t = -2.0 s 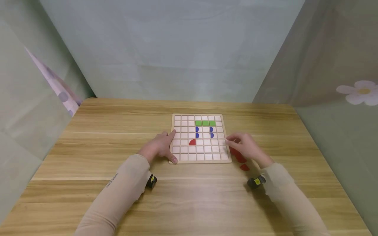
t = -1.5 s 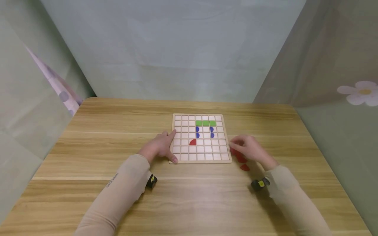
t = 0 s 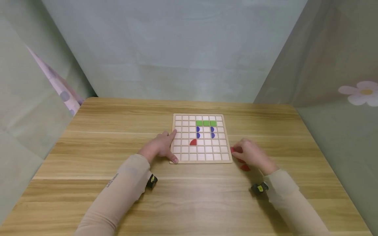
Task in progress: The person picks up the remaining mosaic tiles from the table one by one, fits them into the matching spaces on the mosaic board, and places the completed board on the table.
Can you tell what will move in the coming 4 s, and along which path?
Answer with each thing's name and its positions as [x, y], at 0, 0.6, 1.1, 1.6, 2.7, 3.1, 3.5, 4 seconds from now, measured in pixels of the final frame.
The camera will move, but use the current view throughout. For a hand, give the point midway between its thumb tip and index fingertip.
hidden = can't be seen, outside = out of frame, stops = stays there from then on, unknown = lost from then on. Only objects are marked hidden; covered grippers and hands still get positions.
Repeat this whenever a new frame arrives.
red quarter-circle tile: [234, 150] [233, 149] [232, 147] [231, 144] [227, 144] [225, 143] [224, 143] [219, 143]
right hand: [226, 152] [227, 152] [225, 149] [222, 147] [218, 145] [216, 144] [214, 144] [210, 142]

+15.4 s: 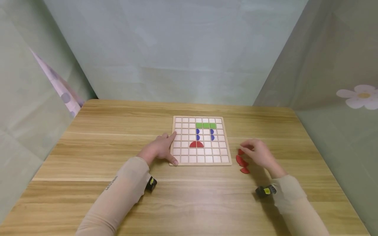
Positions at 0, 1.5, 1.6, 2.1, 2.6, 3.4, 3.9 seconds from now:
red quarter-circle tile: [241, 152] [241, 151] [240, 151] [237, 150] [229, 148] [221, 148] [216, 148]
right hand: [235, 148] [234, 152] [234, 152] [230, 150] [223, 148] [214, 148] [210, 148]

